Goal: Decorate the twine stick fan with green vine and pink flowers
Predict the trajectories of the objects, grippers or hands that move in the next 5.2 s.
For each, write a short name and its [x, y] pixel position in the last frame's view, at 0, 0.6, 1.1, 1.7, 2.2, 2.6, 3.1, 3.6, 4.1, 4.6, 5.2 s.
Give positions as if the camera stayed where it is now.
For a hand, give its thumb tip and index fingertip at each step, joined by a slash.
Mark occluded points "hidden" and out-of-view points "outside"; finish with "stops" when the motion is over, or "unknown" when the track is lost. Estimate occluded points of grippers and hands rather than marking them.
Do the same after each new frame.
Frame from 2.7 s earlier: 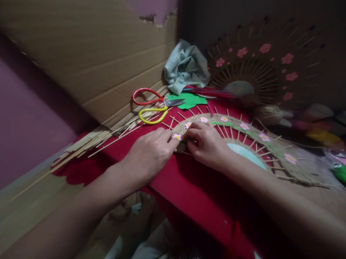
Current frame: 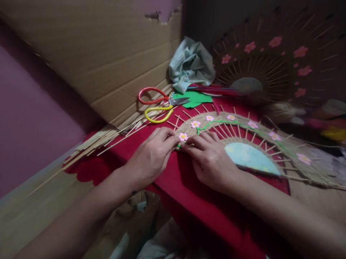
twine stick fan with green vine and pink flowers: [242, 139] [242, 139] [242, 139] [255, 142] [270, 144] [268, 141] [275, 142] [278, 140] [280, 141] [280, 142] [276, 143]
left hand: [173, 146]/[181, 142] [176, 151]/[184, 139] [177, 148]/[180, 134] [174, 132]/[176, 127] [164, 112]/[191, 129] [171, 123]/[195, 130] [170, 124]/[200, 127] [156, 122]/[197, 125] [156, 125]/[197, 126] [161, 126]/[197, 130] [162, 127]/[196, 129]
right hand: [191, 153]/[182, 153] [195, 149]/[183, 145] [209, 155]/[198, 154] [210, 157]/[213, 157] [215, 155]/[216, 156] [242, 179]/[230, 179] [218, 164]/[220, 131] [216, 169]/[225, 129] [215, 171]/[226, 129] [218, 184]/[230, 143] [222, 182]/[233, 144]

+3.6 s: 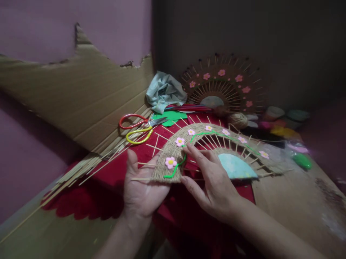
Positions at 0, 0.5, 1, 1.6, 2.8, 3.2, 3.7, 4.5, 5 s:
twine stick fan with green vine and pink flowers: [218, 147] [219, 148] [221, 149] [219, 150] [216, 151] [215, 152] [214, 152] [212, 155] [209, 154]
left hand: [134, 147]/[171, 142] [134, 149]/[171, 143] [139, 149]/[172, 146] [140, 149]/[172, 146] [142, 150]/[172, 147] [144, 150]/[172, 145] [142, 151]/[173, 146] [154, 167]/[171, 167] [162, 177]/[170, 167]
right hand: [185, 177]/[187, 144] [184, 178]/[187, 144] [189, 189]/[190, 154] [192, 188]/[192, 155] [192, 195]/[189, 162] [192, 199]/[186, 166] [188, 204]/[179, 171] [188, 186]/[177, 169] [184, 192]/[173, 171]

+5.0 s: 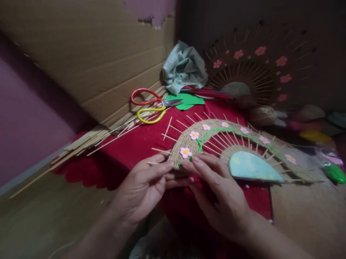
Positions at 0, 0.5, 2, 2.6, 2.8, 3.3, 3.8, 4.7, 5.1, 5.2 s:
left hand: [176, 163]/[186, 153] [186, 161]/[186, 155] [191, 163]/[185, 154] [191, 161]/[185, 147] [192, 162]/[185, 148] [186, 157]/[182, 144] [192, 155]/[188, 135] [192, 156]/[190, 138] [191, 158]/[192, 143] [191, 158]/[193, 143]
right hand: [197, 182]/[193, 159] [199, 187]/[193, 162] [203, 196]/[202, 167] [205, 191]/[210, 159] [203, 191]/[200, 158] [206, 183]/[213, 149] [205, 177]/[217, 143] [207, 180]/[215, 146] [205, 180]/[207, 147] [205, 181]/[206, 147]

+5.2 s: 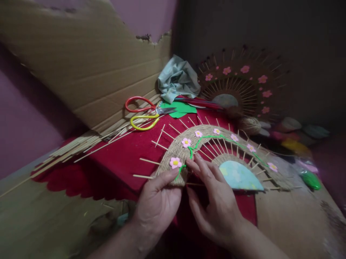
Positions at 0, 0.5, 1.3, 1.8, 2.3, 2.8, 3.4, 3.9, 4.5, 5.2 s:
twine stick fan with green vine and pink flowers: [225, 154] [225, 154] [225, 152] [208, 140] [214, 140] stops
green clay in clear plastic bag: [311, 179] [311, 179] [311, 179] [311, 179] [311, 179] [311, 179] [311, 179] [310, 167] [297, 177] [284, 183]
left hand: [180, 166]/[183, 151] [180, 164]/[182, 157] [177, 161]/[174, 143] [163, 173]/[163, 155] [243, 209]/[236, 197] outside [318, 241]/[304, 252] unknown
right hand: [194, 189]/[195, 156] [194, 193]/[191, 162] [201, 173]/[209, 140] [191, 154]/[187, 143] [239, 182]/[228, 173] outside [335, 177]/[327, 170] [305, 168]/[303, 165] [296, 183]/[285, 164] [289, 188]/[274, 166]

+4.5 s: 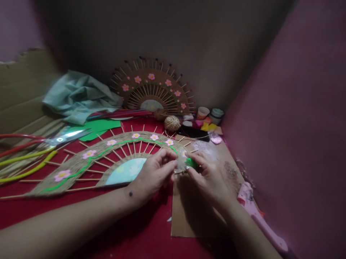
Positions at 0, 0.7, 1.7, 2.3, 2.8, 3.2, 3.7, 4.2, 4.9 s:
green clay in clear plastic bag: [189, 163] [188, 170] [188, 177] [189, 184] [187, 186] [187, 188] [187, 185] [187, 190] [220, 144]
left hand: [180, 161]/[178, 160] [180, 166]/[180, 173] [182, 173]/[184, 176] [183, 180]/[186, 181] [177, 181]/[180, 187] [179, 185]/[183, 192] [181, 182]/[182, 183] [180, 183]/[182, 189] [180, 172]/[174, 172]
right hand: [190, 167]/[182, 155] [185, 175]/[180, 158] [187, 176]/[188, 166] [186, 173]/[188, 181] [181, 187]/[177, 185] [178, 189]/[174, 188] [183, 186]/[182, 187] [181, 187]/[180, 188] [217, 141]/[217, 142]

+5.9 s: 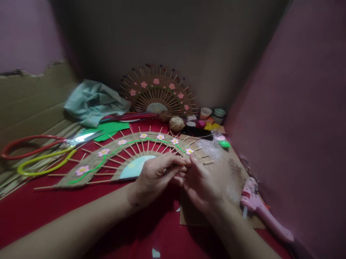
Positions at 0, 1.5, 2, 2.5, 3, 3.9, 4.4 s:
left hand: [182, 168]/[187, 167] [182, 181]/[188, 168] [181, 186]/[189, 175] [180, 187]/[190, 178] stops
right hand: [188, 154]/[179, 161] [203, 192]/[195, 181] [194, 216]/[180, 201] [203, 193]/[194, 183] [198, 211]/[194, 189] [183, 205]/[194, 177] [185, 205]/[195, 178]

